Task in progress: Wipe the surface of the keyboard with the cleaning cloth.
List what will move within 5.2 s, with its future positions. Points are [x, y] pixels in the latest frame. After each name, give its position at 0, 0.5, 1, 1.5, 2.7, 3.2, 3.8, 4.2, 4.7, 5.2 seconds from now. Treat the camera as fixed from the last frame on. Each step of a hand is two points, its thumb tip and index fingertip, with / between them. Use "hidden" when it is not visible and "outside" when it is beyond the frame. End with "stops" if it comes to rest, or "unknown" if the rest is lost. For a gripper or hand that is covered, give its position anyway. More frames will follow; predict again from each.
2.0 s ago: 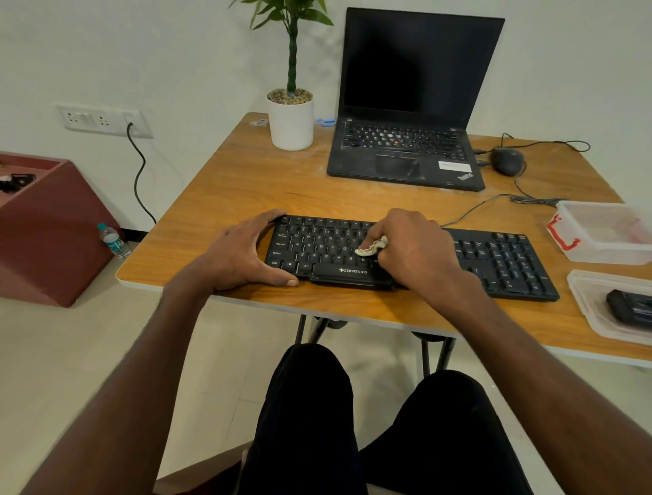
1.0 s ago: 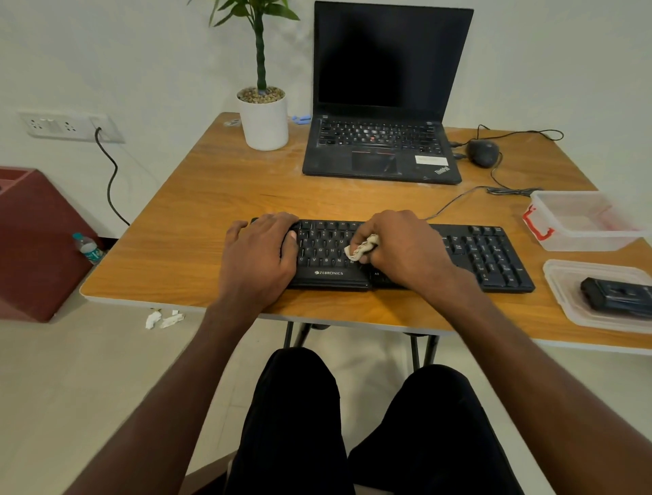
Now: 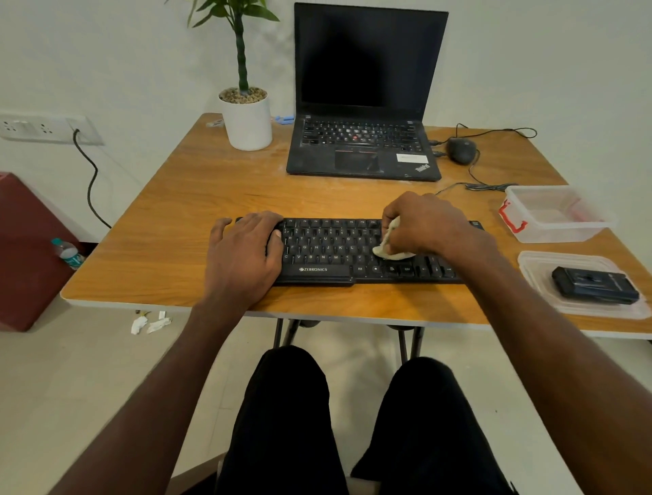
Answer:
beige cleaning cloth: [390, 243] [365, 233] [387, 240] [404, 245] [412, 248] [420, 243] [425, 239] [420, 242] [489, 235] [498, 245]
left hand: [271, 231]/[277, 222] [319, 221]/[318, 210] [322, 240]/[319, 226] [323, 237]/[319, 226] [323, 236]/[320, 228] [322, 236]/[318, 228] [388, 247]/[377, 231] [384, 250]/[375, 234] [398, 239]/[379, 235] [399, 243]/[381, 233]
right hand: [386, 244]/[383, 231] [356, 239]/[355, 228] [384, 251]/[371, 240] [399, 250]/[388, 238] [415, 248]/[399, 235] [424, 251]/[415, 238] [435, 245]/[419, 226] [432, 247]/[419, 227] [494, 242]/[483, 218] [495, 258]/[493, 233]

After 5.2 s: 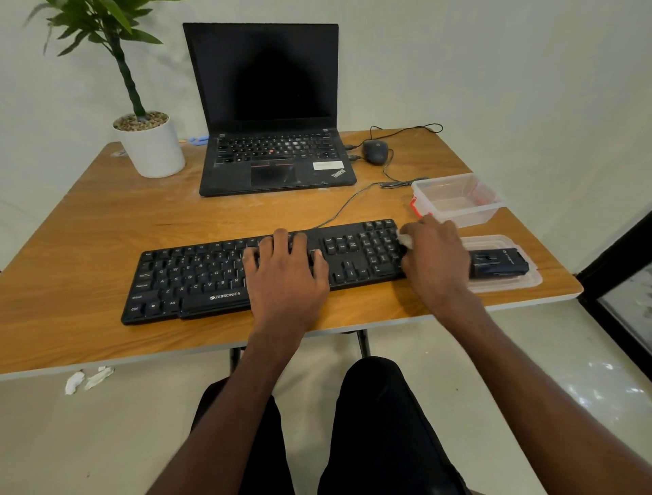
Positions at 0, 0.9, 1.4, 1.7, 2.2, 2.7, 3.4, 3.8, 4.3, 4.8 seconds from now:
beige cleaning cloth: [405, 240] [381, 244] [384, 242] [396, 241] [389, 249] [419, 232] [385, 251] [389, 244] [367, 227] [278, 248]
left hand: [312, 253]/[297, 245] [314, 252]/[298, 243] [314, 253]/[298, 244] [314, 253]/[298, 243] [314, 254]/[298, 244] [312, 255]/[299, 248] [314, 254]/[301, 250] [312, 253]/[301, 251] [263, 238]/[257, 231] [150, 282]/[133, 239]
right hand: [405, 252]/[400, 229] [393, 253]/[383, 233] [394, 253]/[377, 232] [407, 251]/[395, 226] [395, 252]/[383, 233] [416, 234]/[415, 218] [389, 257]/[387, 240] [392, 255]/[390, 240] [370, 223]/[366, 212] [264, 231]/[265, 218]

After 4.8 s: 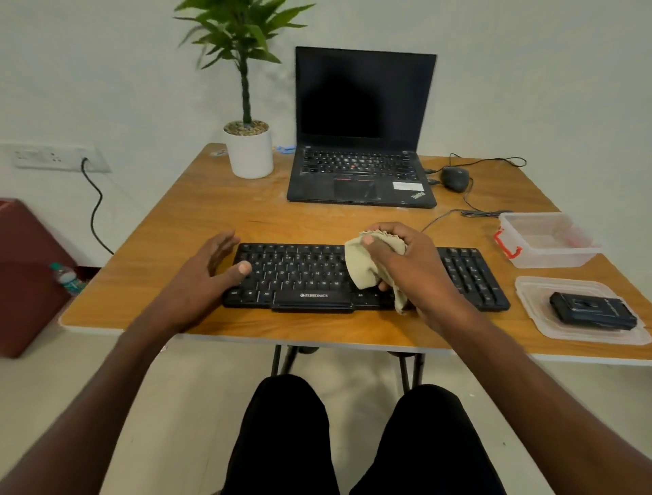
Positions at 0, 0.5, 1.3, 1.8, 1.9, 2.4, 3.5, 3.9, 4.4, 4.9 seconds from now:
beige cleaning cloth: [373, 260] [268, 256] [265, 258] [240, 272] [259, 271] [250, 258] [266, 263] [269, 267] [268, 275] [290, 269]
left hand: [255, 272]/[235, 232] [262, 313]/[234, 228] stops
right hand: [364, 241]/[364, 229] [260, 261]/[255, 238] [261, 263]/[257, 247] [245, 281]/[233, 269] [259, 278]/[246, 265] [239, 269]/[235, 249] [273, 263]/[253, 255] [274, 273]/[249, 265] [281, 278]/[262, 267] [298, 268]/[283, 255]

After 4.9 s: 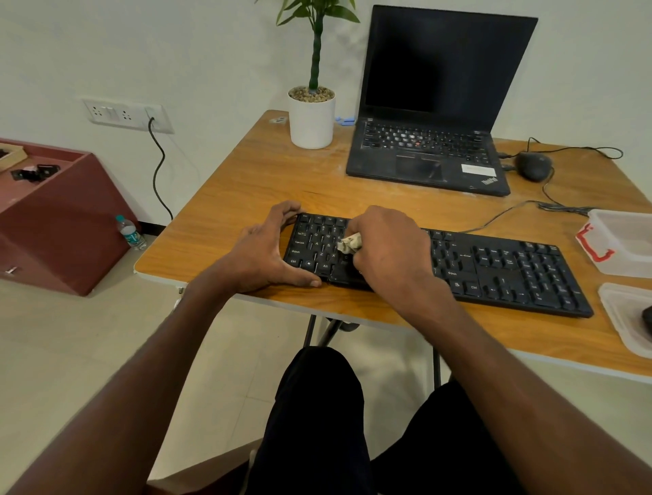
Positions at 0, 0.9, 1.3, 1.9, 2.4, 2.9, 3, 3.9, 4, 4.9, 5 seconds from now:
beige cleaning cloth: [350, 244] [355, 240] [363, 242] [394, 248] [399, 239] [414, 248] [396, 244] [402, 261] [429, 264] [448, 264] [469, 257]
left hand: [319, 284]/[302, 206] [320, 284]/[304, 207] [321, 284]/[306, 208] [321, 284]/[306, 210] [323, 279]/[307, 209] [353, 246]/[354, 228] [351, 244]/[355, 229] stops
right hand: [359, 244]/[345, 229] [354, 240]/[343, 228] [356, 245]/[344, 235] [387, 246]/[381, 234] [393, 247]/[391, 231] [418, 246]/[403, 235] [399, 246]/[387, 233] [414, 264]/[397, 253] [434, 266]/[413, 257] [461, 263]/[449, 248] [473, 252]/[466, 235]

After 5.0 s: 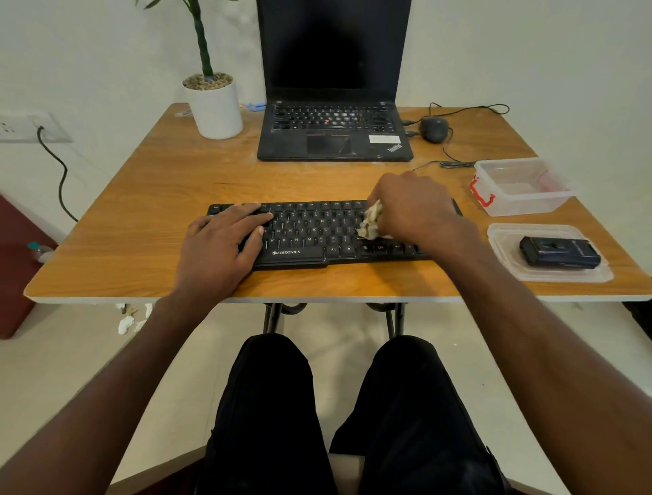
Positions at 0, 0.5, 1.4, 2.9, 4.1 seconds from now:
beige cleaning cloth: [371, 221] [369, 209] [377, 222] [462, 227] [441, 231]
left hand: [256, 228]/[265, 213] [286, 213]/[290, 209] [306, 227]/[308, 223] [378, 249]/[364, 225] [379, 250]/[365, 223]
right hand: [372, 216]/[366, 201] [367, 223]/[352, 211] [385, 229]/[372, 213] [468, 235]/[467, 220] [442, 239]/[436, 224]

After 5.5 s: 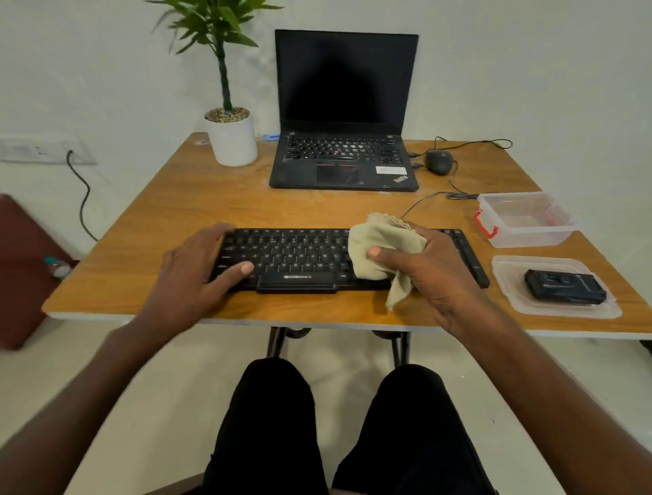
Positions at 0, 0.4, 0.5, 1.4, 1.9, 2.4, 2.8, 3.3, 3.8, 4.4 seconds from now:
beige cleaning cloth: [383, 250] [259, 252] [238, 250] [239, 258] [236, 271] [269, 250] [298, 258] [318, 261] [264, 272] [317, 259]
left hand: [250, 268]/[233, 227] [241, 299]/[226, 221] [243, 297]/[226, 219] [246, 297]/[222, 219] [242, 305]/[224, 221] [239, 299]/[226, 222] [240, 299]/[226, 222] [241, 299]/[228, 224] [271, 296]/[251, 220] [283, 254]/[286, 230]
right hand: [367, 251]/[374, 229] [250, 257]/[246, 243] [232, 253]/[227, 240] [246, 262]/[226, 249] [245, 269]/[221, 260] [276, 262]/[252, 254] [292, 255]/[277, 247] [332, 266]/[308, 253] [277, 280]/[252, 266] [328, 268]/[301, 255]

